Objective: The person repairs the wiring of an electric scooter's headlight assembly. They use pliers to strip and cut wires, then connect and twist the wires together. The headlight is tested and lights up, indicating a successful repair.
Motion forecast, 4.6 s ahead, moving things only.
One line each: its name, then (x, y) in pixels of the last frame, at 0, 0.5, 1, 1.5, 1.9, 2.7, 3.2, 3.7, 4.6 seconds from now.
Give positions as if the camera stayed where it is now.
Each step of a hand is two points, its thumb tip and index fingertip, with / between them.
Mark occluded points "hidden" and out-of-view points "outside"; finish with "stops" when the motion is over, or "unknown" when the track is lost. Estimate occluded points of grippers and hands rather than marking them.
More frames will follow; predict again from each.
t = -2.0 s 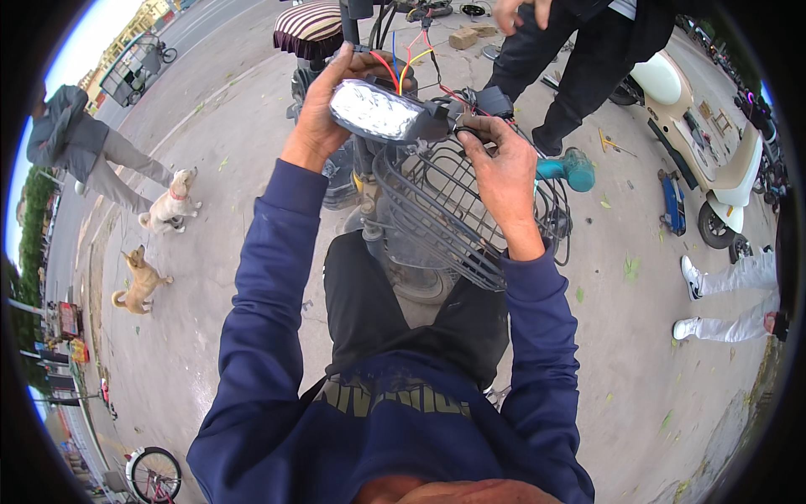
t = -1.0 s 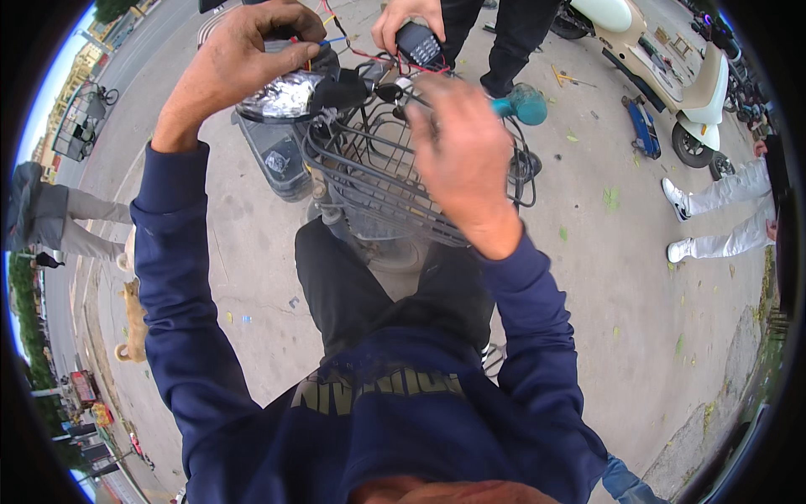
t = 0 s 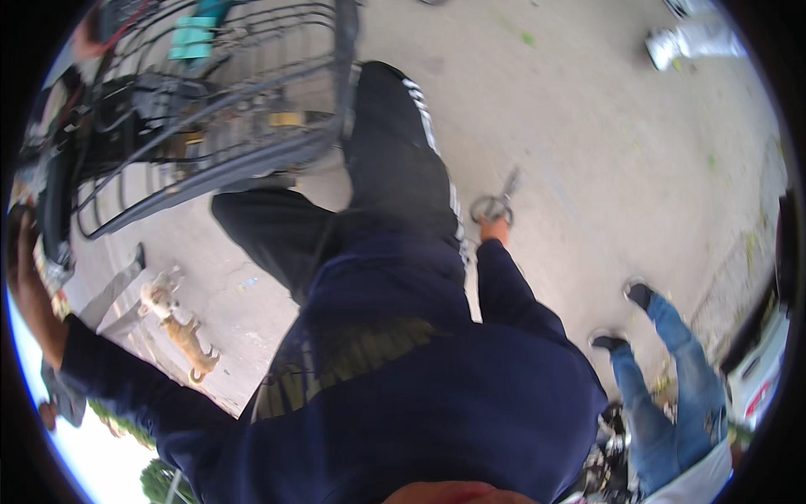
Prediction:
black and chrome headlight assembly with wires: (57, 214) (73, 205) (70, 219) (74, 201) (77, 198) (81, 162) (81, 191) (70, 203) (64, 202)
large metal scissors: (499, 203) (505, 198) (584, 112) hidden hidden (58, 395) hidden hidden hidden
left hand: (33, 204)/(36, 192) (33, 222)/(36, 207) (35, 205)/(42, 184) (30, 187)/(40, 165) (36, 183)/(43, 156) unknown
right hand: (480, 214)/(499, 218) (494, 208)/(513, 200) (571, 71)/(588, 58) (77, 139)/(53, 110) (77, 143)/(53, 123) (79, 107)/(63, 86) (73, 130)/(59, 112) (57, 167)/(74, 107) (48, 161)/(65, 107)

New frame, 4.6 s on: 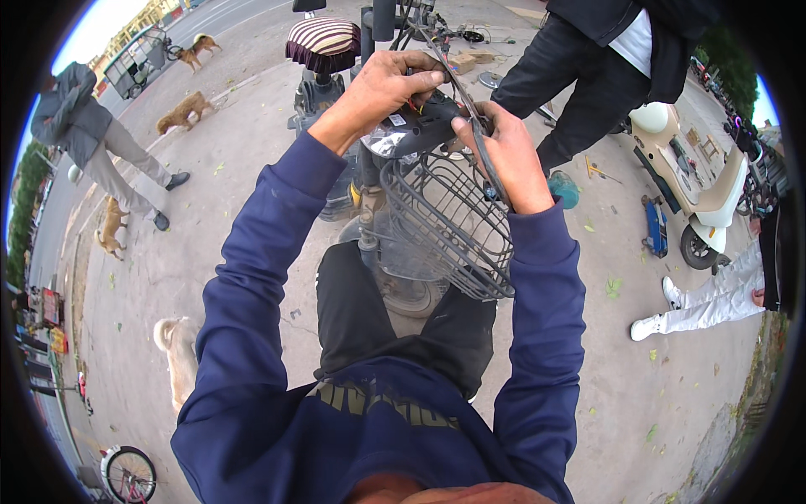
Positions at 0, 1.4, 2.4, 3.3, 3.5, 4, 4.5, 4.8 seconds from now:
black and chrome headlight assembly with wires: (413, 132) (409, 140) (410, 140) (412, 137) (414, 134) (412, 138) (424, 137) (430, 136)
large metal scissors: (475, 123) (460, 122) (464, 136) (488, 401) stops
left hand: (444, 76)/(443, 83) (439, 83)/(441, 87) (441, 86)/(445, 87) (408, 98)/(418, 93) (412, 105)/(417, 100) (419, 104)/(420, 100) (432, 107)/(431, 103) (438, 116)/(440, 104)
right hand: (455, 122)/(467, 118) (459, 132)/(472, 104) (448, 136)/(456, 109) (467, 418)/(477, 425) (500, 418)/(505, 423) (523, 110)/(526, 101) (456, 104)/(464, 103) (482, 104)/(479, 111)

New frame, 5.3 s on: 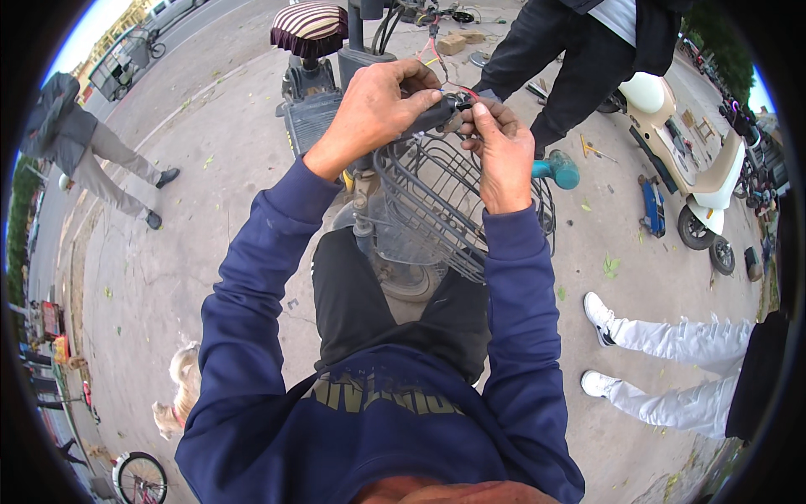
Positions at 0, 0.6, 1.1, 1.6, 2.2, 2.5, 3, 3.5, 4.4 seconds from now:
black and chrome headlight assembly with wires: (428, 118) (424, 123) (425, 123) (403, 122) (394, 123) (420, 121) (423, 117) (426, 113) hidden
left hand: (437, 95)/(429, 86) (433, 94)/(427, 84) (429, 96)/(429, 89) (423, 86)/(443, 79) (431, 91)/(430, 91) (427, 94)/(416, 87) (434, 102)/(430, 93) (437, 90)/(438, 85) (435, 106)/(441, 96)
right hand: (476, 102)/(471, 102) (446, 97)/(445, 93) (447, 96)/(447, 92) (443, 92)/(435, 96) (437, 98)/(429, 102) (438, 98)/(438, 97) (438, 113)/(443, 102) (448, 108)/(448, 101) (456, 107)/(449, 113)

